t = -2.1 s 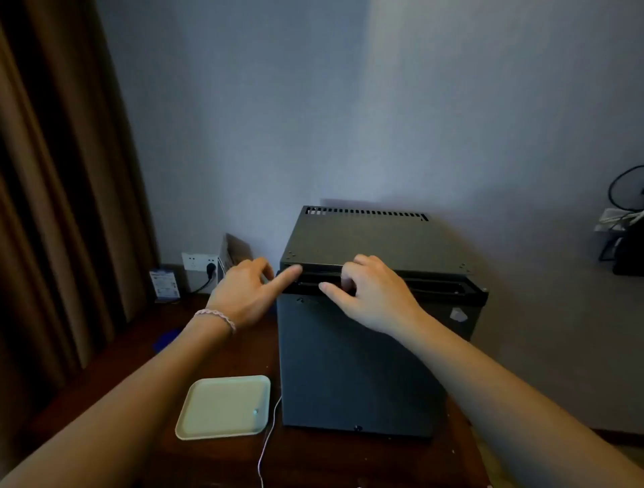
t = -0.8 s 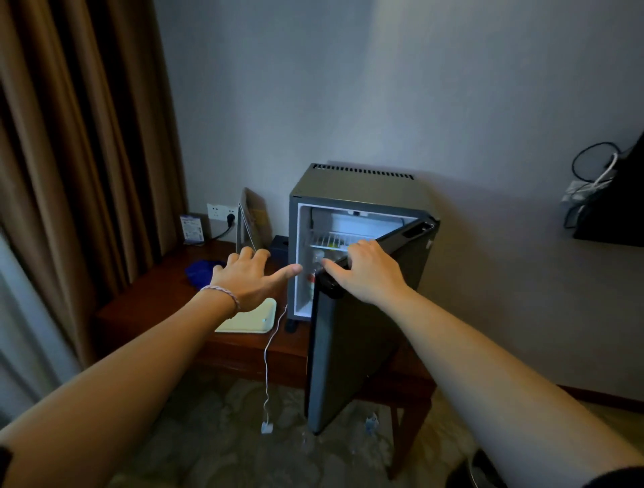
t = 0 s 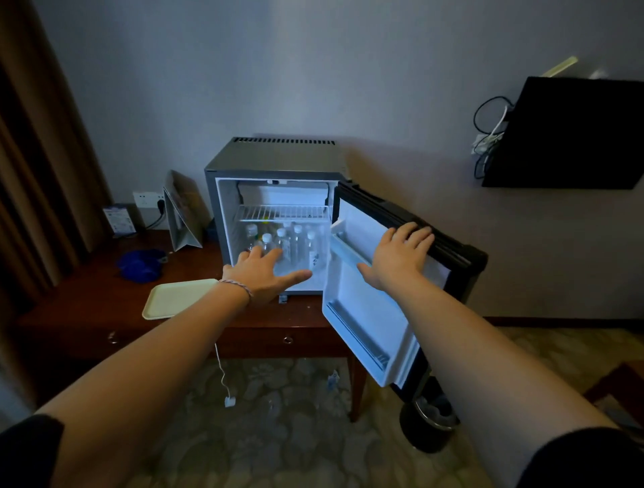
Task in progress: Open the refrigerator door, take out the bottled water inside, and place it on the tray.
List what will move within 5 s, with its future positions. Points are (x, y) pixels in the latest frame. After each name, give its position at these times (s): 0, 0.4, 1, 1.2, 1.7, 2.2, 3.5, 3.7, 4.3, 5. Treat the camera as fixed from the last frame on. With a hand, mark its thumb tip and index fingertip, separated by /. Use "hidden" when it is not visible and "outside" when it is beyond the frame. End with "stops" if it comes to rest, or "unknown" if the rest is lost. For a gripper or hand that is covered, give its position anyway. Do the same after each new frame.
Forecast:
mini fridge door: (392, 294) (424, 285) stops
clear water bottle with white cap: (267, 248) (267, 248) (267, 248) (267, 248) (269, 250) (242, 266) (152, 270) stops
clear water bottle with white cap and pale label: (283, 249) (283, 249) (283, 249) (283, 249) (283, 249) (274, 266) (176, 274) stops
left hand: (308, 274)/(281, 249) (267, 249)/(249, 232) (282, 239)/(270, 223) (285, 240)/(273, 224) (280, 248)/(271, 241) (255, 250)/(245, 247) (156, 250)/(153, 252) (160, 253)/(157, 254) (156, 254)/(159, 253) (164, 238)/(160, 233)
right hand: (360, 262)/(399, 227) (282, 254)/(297, 236) (292, 242)/(304, 230) (295, 242)/(310, 226) (297, 246)/(302, 242) (267, 246)/(272, 245) (161, 254)/(167, 253) (162, 256)/(168, 254) (162, 256)/(169, 253) (169, 246)/(182, 238)

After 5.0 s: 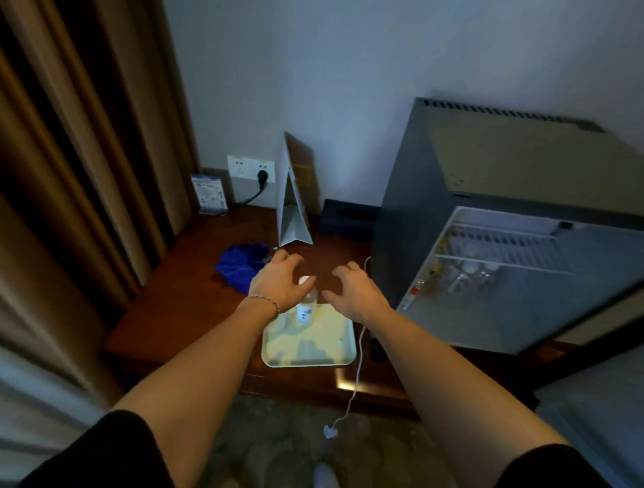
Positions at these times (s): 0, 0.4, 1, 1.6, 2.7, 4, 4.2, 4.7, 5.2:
water bottle with red and green label: (416, 290) (416, 290) (418, 292) (421, 294) (386, 341) (287, 334) (285, 334) (288, 337) (279, 333)
clear water bottle with white cap: (463, 277) (463, 277) (458, 280) (453, 284) (427, 335) (314, 333) (316, 332) (320, 335) (345, 336)
left hand: (315, 274)/(302, 258) (428, 304)/(410, 295) (478, 298)/(446, 269) (465, 281)/(433, 255) (402, 318)/(394, 306) (295, 309)/(292, 300) (292, 309)/(288, 298) (294, 310)/(287, 295) (374, 318)/(356, 295)
right hand: (323, 289)/(333, 270) (441, 311)/(453, 299) (484, 300)/(487, 280) (462, 283)/(465, 261) (426, 319)/(430, 315) (306, 319)/(303, 304) (311, 320)/(307, 301) (320, 324)/(319, 309) (393, 327)/(393, 314)

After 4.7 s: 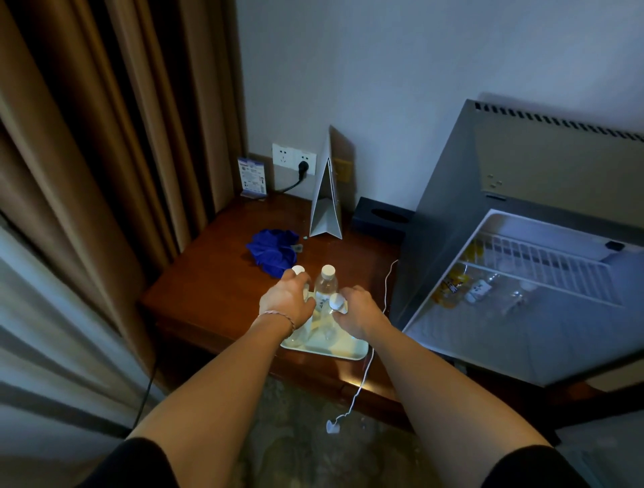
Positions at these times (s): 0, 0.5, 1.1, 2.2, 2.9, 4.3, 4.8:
clear water bottle with blue-white label: (480, 289) (480, 289) (480, 289) (487, 291) (464, 349) (203, 331) (208, 283)
clear water bottle with white cap: (516, 297) (516, 297) hidden (516, 310) (514, 348) (235, 316) (227, 269)
left hand: (312, 294)/(307, 279) (388, 314)/(374, 289) (518, 320)/(499, 294) (515, 283)/(510, 253) (500, 337)/(493, 324) (204, 311)/(198, 304) (202, 260)/(201, 252)
right hand: (334, 312)/(337, 298) (408, 328)/(409, 315) (541, 320)/(549, 305) (517, 294)/(524, 288) (524, 332)/(518, 314) (231, 296)/(232, 283) (221, 251)/(223, 246)

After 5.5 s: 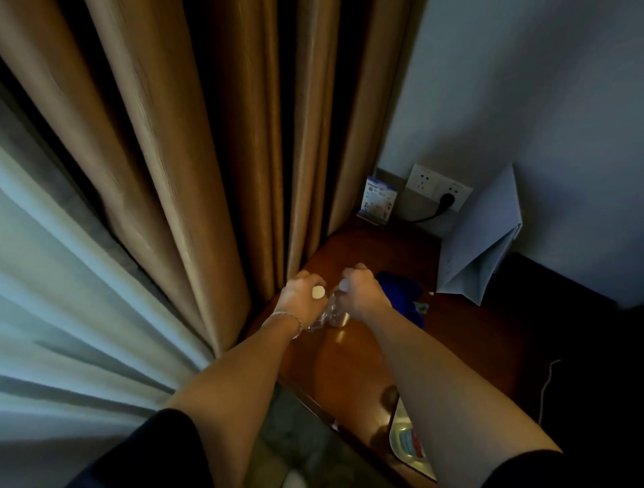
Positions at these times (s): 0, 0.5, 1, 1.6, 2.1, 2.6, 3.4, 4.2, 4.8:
clear water bottle with blue-white label: (315, 310) (316, 308) (312, 297) stops
left hand: (322, 295)/(324, 284) (326, 295)/(320, 279) (404, 318)/(389, 293) outside outside outside outside/(610, 442) outside outside
right hand: (342, 291)/(344, 281) (338, 298)/(344, 285) (421, 323)/(428, 303) outside outside outside outside outside outside

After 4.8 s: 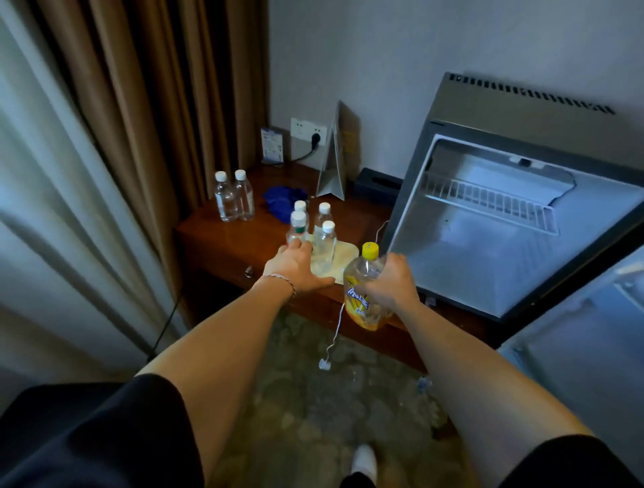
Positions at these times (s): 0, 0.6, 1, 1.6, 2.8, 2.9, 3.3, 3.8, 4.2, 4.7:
clear water bottle with white cap: (301, 211) (301, 211) (301, 211) (301, 211) (296, 218) (296, 221) (296, 223) (291, 202) (290, 176) (295, 213)
clear water bottle with white cap: (243, 195) (243, 195) (243, 195) (243, 195) hidden hidden (245, 202) (260, 183) (268, 163) (258, 210)
large bottle with yellow cap and label: (366, 290) (259, 247) (243, 216) (252, 220) stops
left hand: (335, 279)/(310, 245) (239, 246)/(215, 228) (228, 214)/(205, 201) (237, 204)/(226, 192) (264, 183)/(257, 167) (263, 185)/(257, 170) (250, 184)/(251, 178) (260, 162)/(264, 161) (273, 137)/(276, 132) (270, 175)/(271, 164)
right hand: (353, 288)/(380, 267) (248, 247)/(265, 221) (229, 213)/(246, 197) (242, 221)/(256, 204) (288, 210)/(299, 201) (289, 212)/(299, 204) (298, 212)/(301, 206) (290, 188)/(294, 182) (292, 162)/(293, 156) (293, 191)/(294, 182)

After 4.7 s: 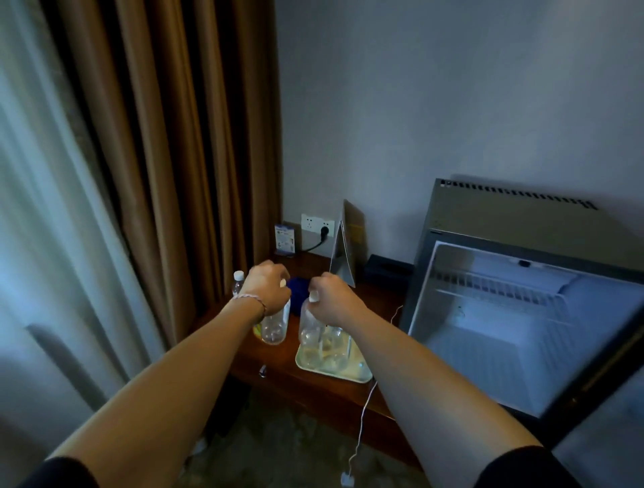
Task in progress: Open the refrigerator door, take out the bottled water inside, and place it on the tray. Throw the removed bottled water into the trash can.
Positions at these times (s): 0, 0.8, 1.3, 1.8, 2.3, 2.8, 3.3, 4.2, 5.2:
clear water bottle with white cap: (311, 320) outside hidden outside outside outside outside hidden hidden
clear water bottle with white cap: (276, 317) outside hidden outside outside outside outside hidden hidden
left hand: (287, 286)/(287, 275) outside unknown
right hand: (309, 300)/(309, 291) outside unknown

